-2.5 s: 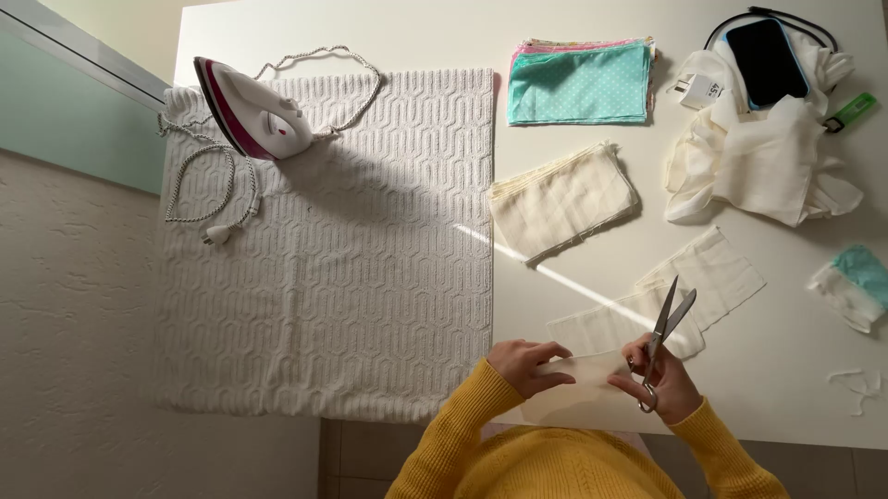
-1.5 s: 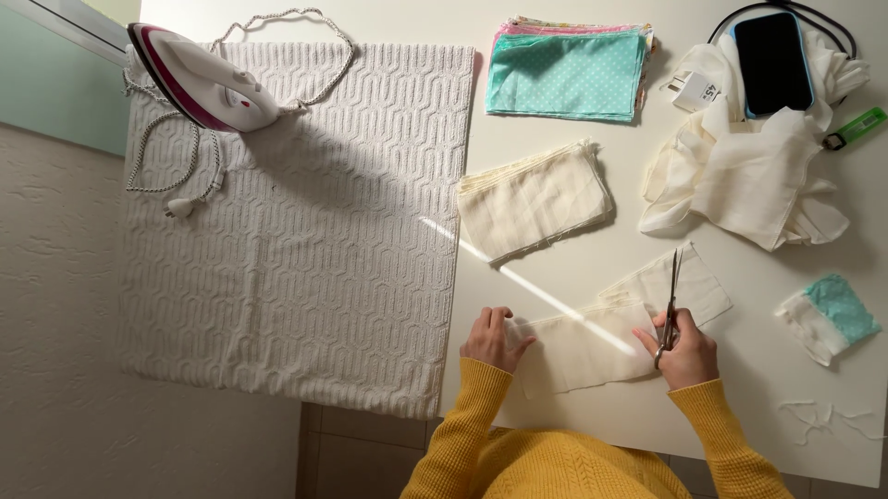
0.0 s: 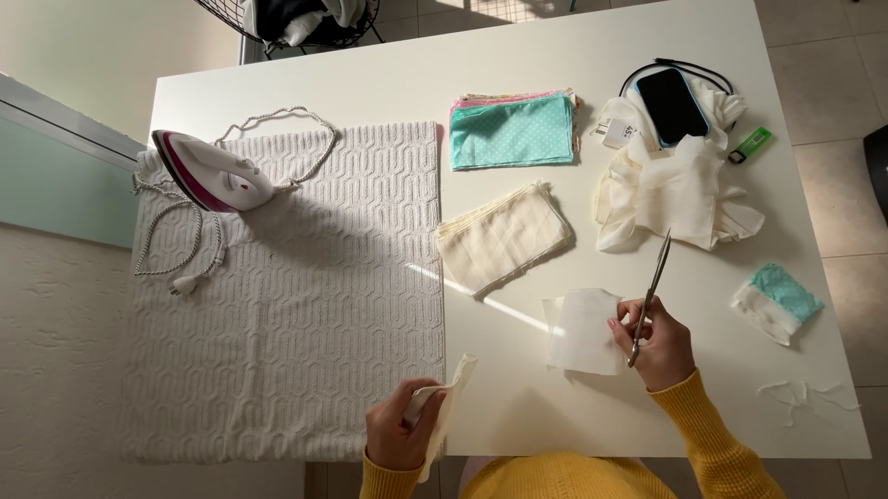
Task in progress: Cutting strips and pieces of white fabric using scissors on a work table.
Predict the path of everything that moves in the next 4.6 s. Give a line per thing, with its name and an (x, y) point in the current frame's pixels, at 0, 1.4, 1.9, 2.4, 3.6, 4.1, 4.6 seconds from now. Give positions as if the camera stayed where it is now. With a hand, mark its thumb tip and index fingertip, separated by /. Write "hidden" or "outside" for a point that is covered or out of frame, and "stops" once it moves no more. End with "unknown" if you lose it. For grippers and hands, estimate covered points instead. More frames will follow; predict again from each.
metal scissors: (647, 308) (694, 307) (650, 278) (586, 181) (762, 217) (819, 306) (616, 250)
white fabric piece: (444, 409) (621, 322) (623, 324) (528, 252) (504, 206) stops
white fabric piece: (448, 399) (624, 320) (626, 321) (529, 250) hidden hidden hidden
white fabric piece: (583, 330) (625, 322) (624, 323) (528, 252) hidden hidden hidden
white fabric piece: hidden hidden hidden hidden hidden (535, 406) (431, 397)
white fabric piece: hidden hidden hidden hidden hidden (595, 331) (371, 419)
white fabric piece: hidden hidden hidden hidden hidden (755, 230) (543, 352)
crumpled heap of white fabric: (676, 194) (676, 194) (676, 194) (676, 194) (693, 186) (764, 178) (659, 197)
left hand: (436, 389)/(431, 381) (578, 272)/(571, 270) (580, 289)/(572, 276) (471, 253)/(460, 245) (684, 239)/(666, 176) (543, 413)/(547, 387) outside
right hand: (612, 324)/(635, 322) (666, 326)/(691, 325) (633, 297)/(651, 259) (570, 210)/(587, 189) (712, 223)/(745, 228) (747, 304)/(795, 313) (615, 273)/(620, 250)

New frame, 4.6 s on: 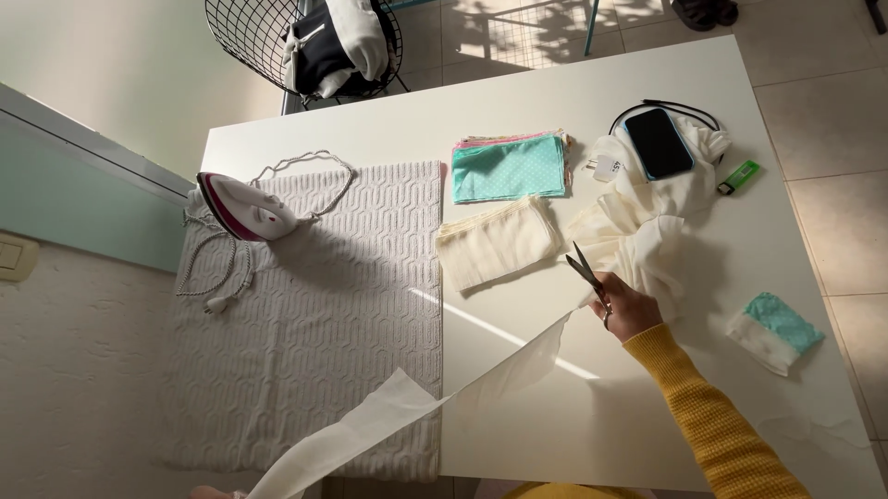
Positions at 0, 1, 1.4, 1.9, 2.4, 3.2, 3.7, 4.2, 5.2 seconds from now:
metal scissors: (592, 281) (648, 409) (625, 404) (635, 422) (618, 408) (676, 437) (747, 471) (659, 456) (503, 400)
white fabric piece: (395, 402) (330, 404) stops
white fabric piece: (354, 430) (410, 350) (416, 357) stops
white fabric piece: (513, 374) (529, 335) (529, 335) (529, 335) (529, 335) (529, 335) (529, 335) (566, 337) (550, 336)
crumpled heap of white fabric: (638, 233) (640, 259) stops
left hand: outside (388, 384)/(375, 358) (546, 419)/(527, 370) (547, 417)/(529, 371) (545, 417)/(531, 372) (608, 414)/(607, 363) (731, 461)/(729, 397) (611, 403)/(601, 357) (448, 415)/(428, 373)
right hand: (593, 303)/(595, 281) (638, 427)/(640, 434) (609, 426)/(617, 440) (616, 442)/(629, 457) (596, 424)/(611, 439) (646, 460)/(660, 475) (706, 488)/outside (643, 483)/(661, 494) (483, 421)/(499, 434)

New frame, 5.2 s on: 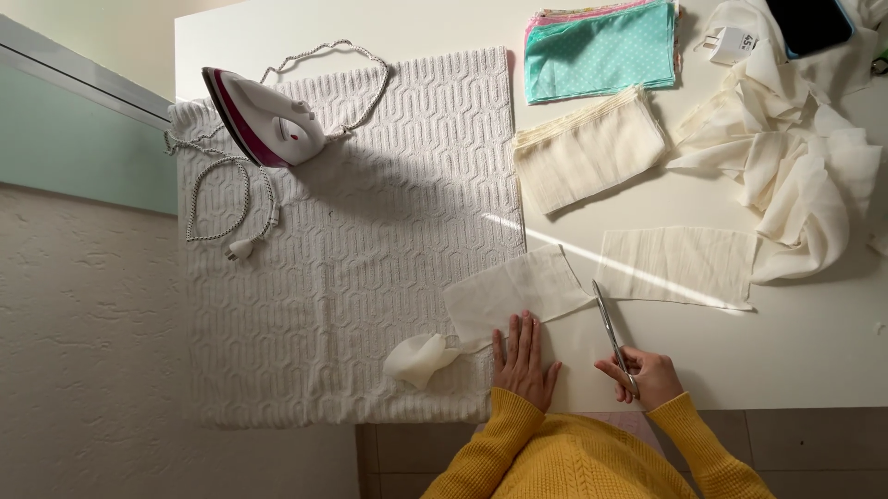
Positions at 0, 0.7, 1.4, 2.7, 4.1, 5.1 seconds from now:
metal scissors: (613, 340) (611, 340) (580, 383) (523, 374) (682, 345) (790, 365)
white fabric piece: (419, 359) (419, 359) (428, 353) (418, 376) (586, 327) (736, 315)
right hand: (597, 364)/(610, 374) (596, 364)/(610, 375) (577, 406)/(587, 412) (521, 411)/(528, 396) (646, 385)/(667, 368) (764, 396)/(781, 390)

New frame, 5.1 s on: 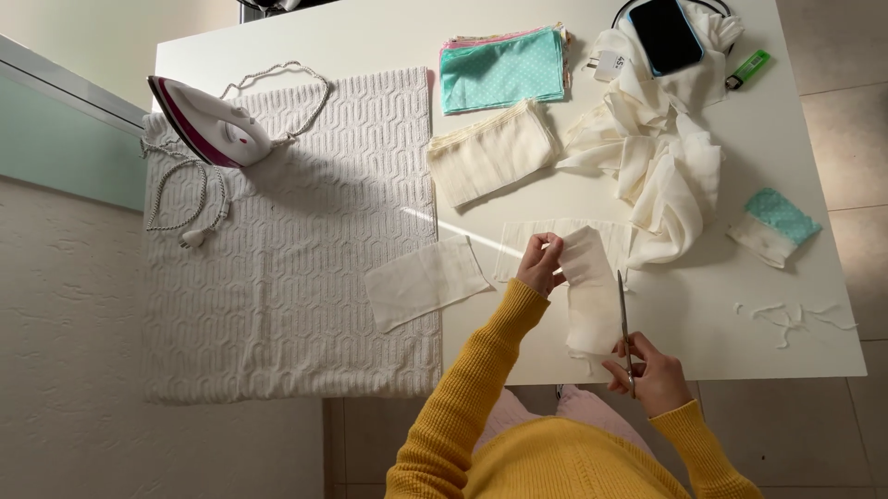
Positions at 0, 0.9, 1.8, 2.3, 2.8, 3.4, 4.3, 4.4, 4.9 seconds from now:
metal scissors: (626, 335) (625, 367) (770, 379) (693, 303) hidden hidden hidden hidden hidden
white fabric piece: (591, 294) (611, 269) (611, 269) (611, 269) (687, 275) (561, 263) (489, 149) (485, 141) (496, 139)
left hand: (555, 238)/(558, 243) (572, 339)/(566, 336) (710, 329)/(725, 307) (587, 294)/(577, 291) (694, 327)/(719, 310) (511, 235)/(511, 230) (452, 157)/(426, 119) (446, 156)/(440, 122) (485, 148)/(477, 115)
right hand: (603, 362)/(620, 359) (622, 394)/(641, 395) (742, 396)/(751, 401) (710, 343)/(719, 305) (706, 329)/(701, 274) (613, 265)/(614, 257) (526, 105)/(541, 74) (526, 123)/(533, 77) (552, 124)/(549, 93)

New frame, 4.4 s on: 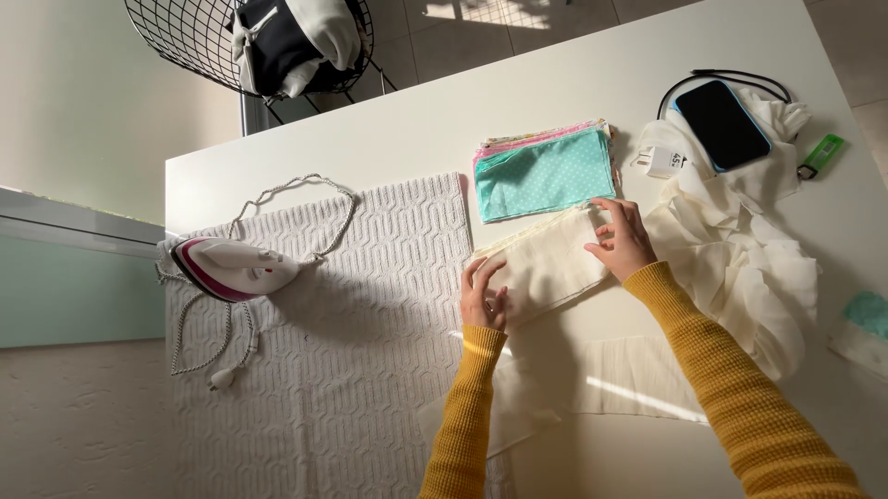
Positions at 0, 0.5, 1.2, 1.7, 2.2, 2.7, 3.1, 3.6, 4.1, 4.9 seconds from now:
white fabric piece: (506, 413) (506, 413) (506, 413) (506, 413) (498, 417) (550, 404) (570, 433) (629, 425) (626, 384) (574, 307)
white fabric piece: (641, 378) (641, 378) (646, 383) (625, 367) (625, 382) (625, 382) (625, 382) (625, 382) (631, 377) (578, 306)
left hand: (502, 288)/(496, 258) (547, 280)/(537, 248) (594, 359)/(582, 331) (569, 375)/(572, 375) (492, 391)/(481, 374) (531, 414)/(525, 395) (548, 418)/(549, 407) (573, 393)/(575, 389) (563, 354)/(555, 348) (513, 301)/(505, 283)
right hand: (588, 246)/(595, 201) (620, 249)/(617, 221) (688, 367)/(688, 341) (695, 396)/(699, 390) (579, 408)/(574, 387) (560, 417)/(562, 399) (611, 471)/(598, 435) (679, 407)/(672, 394) (676, 355)/(682, 339) (625, 275)/(631, 263)

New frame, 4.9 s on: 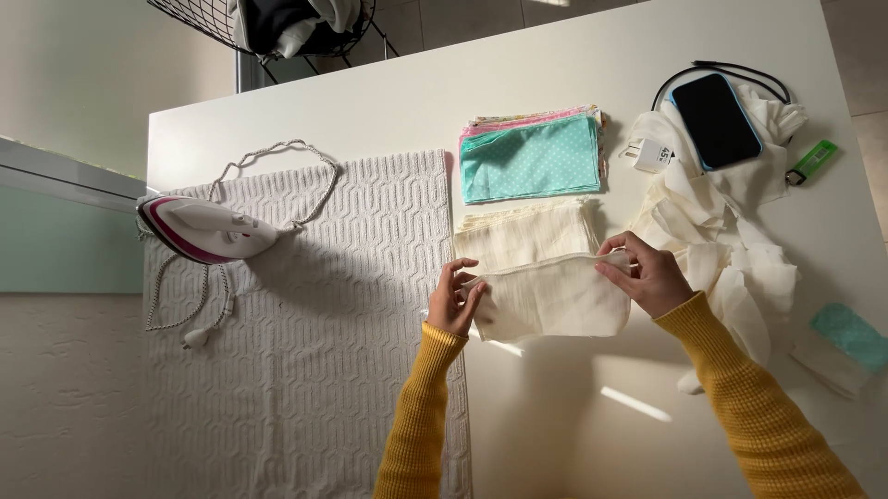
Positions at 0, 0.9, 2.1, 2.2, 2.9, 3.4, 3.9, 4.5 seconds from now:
metal scissors: (761, 455) (761, 455) (728, 421) (724, 421) (654, 418) (667, 412) (648, 374) (627, 341)
white fabric piece: (548, 298) (537, 240) (516, 245) stops
white fabric piece: (548, 298) (541, 238) hidden hidden hidden hidden hidden hidden
long white fabric strip: hidden hidden hidden (443, 408) (438, 426) (435, 423) (446, 423) (446, 423)
left hand: (484, 290)/(477, 271) (542, 249)/(539, 208) unknown
right hand: (598, 268)/(606, 256) (583, 264)/(597, 222) (733, 449)/(761, 429) (731, 455)/(760, 433) (667, 426)/(640, 420) (663, 454)/(654, 433) (639, 405)/(641, 408) (627, 357)/(631, 336)

